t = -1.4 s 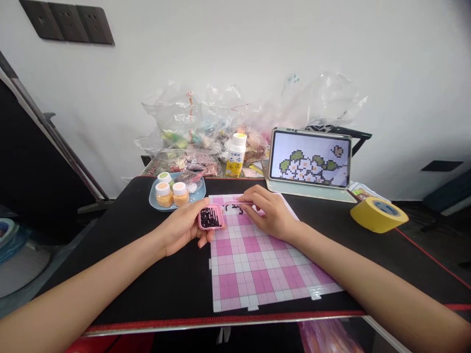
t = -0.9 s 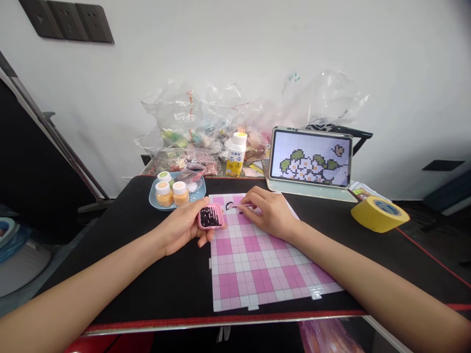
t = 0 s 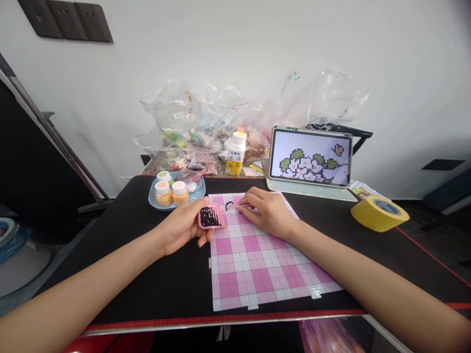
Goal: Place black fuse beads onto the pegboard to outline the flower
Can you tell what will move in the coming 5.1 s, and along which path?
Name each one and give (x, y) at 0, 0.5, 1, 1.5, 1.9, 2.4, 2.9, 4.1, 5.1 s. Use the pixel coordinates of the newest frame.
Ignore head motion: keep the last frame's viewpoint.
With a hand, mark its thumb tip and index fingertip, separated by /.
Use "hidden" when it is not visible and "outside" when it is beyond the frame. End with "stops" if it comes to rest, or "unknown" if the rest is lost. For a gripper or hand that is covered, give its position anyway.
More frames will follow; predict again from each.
pink tweezers: (243, 205) (235, 205) (233, 207) (239, 201) (244, 204) (244, 204) (242, 205) (236, 208) (236, 205)
right hand: (239, 207)/(241, 206) (243, 209)/(230, 205) (243, 210)/(229, 207) (245, 204)/(235, 201) (240, 207)/(244, 207) (238, 207)/(242, 207) (238, 208)/(242, 208) (241, 211)/(231, 208) (241, 208)/(233, 207)

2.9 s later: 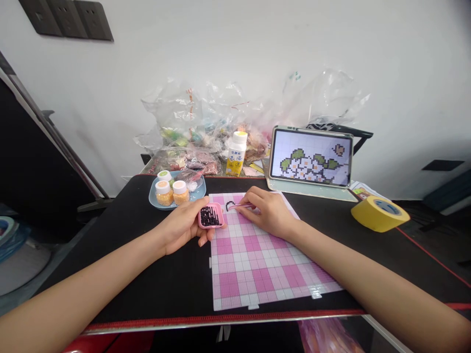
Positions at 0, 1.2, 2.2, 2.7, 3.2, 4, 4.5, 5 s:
right hand: (238, 208)/(243, 207) (242, 210)/(232, 208) (242, 208)/(234, 206) (244, 205)/(241, 204) (243, 201)/(245, 203) stops

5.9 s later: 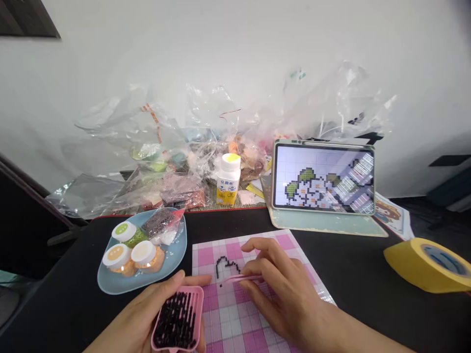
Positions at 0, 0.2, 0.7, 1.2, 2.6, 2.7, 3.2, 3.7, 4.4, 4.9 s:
pink tray of black beads: (177, 319) (180, 315) (180, 315) (188, 313) (187, 316) (189, 314) (188, 316) (188, 314) (184, 312) (181, 313)
left hand: (190, 274)/(211, 278) (190, 273)/(208, 274) (187, 273)/(208, 299) (191, 280)/(213, 295) (187, 280)/(206, 310) (189, 280)/(208, 307) (189, 282)/(211, 308) (188, 280)/(209, 307) (184, 277)/(206, 306) (180, 280)/(199, 310)
right hand: (251, 280)/(246, 278) (249, 284)/(244, 280) (245, 287)/(243, 283) (243, 291)/(241, 283) (240, 277)/(243, 274) (239, 278)/(242, 275) (237, 282)/(240, 275) stops

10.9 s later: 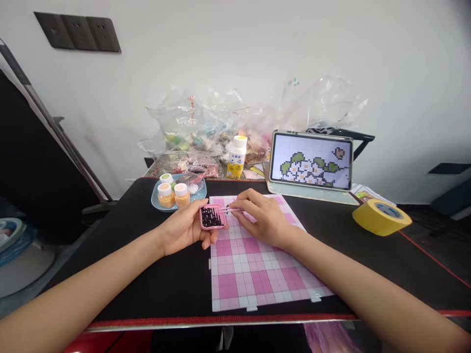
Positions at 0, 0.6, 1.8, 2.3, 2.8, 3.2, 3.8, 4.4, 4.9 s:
pink tweezers: (232, 209) (231, 211) (234, 209) (232, 210) (238, 205) (236, 206) (237, 206) (248, 194) (290, 172)
right hand: (236, 212)/(231, 208) (235, 213)/(230, 210) (235, 212)/(231, 210) (234, 212)/(230, 210) (237, 206)/(237, 206) (237, 207)/(237, 207) (237, 207)/(236, 207) (246, 197)/(246, 193) (294, 179)/(294, 163)

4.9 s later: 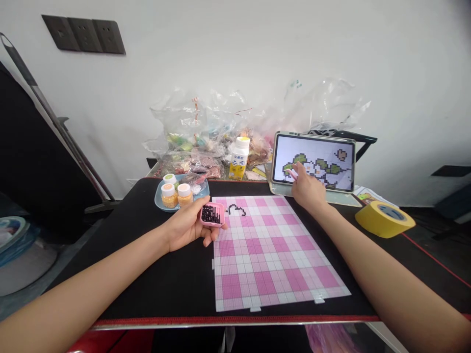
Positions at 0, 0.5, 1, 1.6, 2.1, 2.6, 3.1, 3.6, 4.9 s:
pink tweezers: (293, 174) (292, 176) (291, 178) (291, 181) (290, 183) (290, 181) (290, 181) (252, 203) (247, 200)

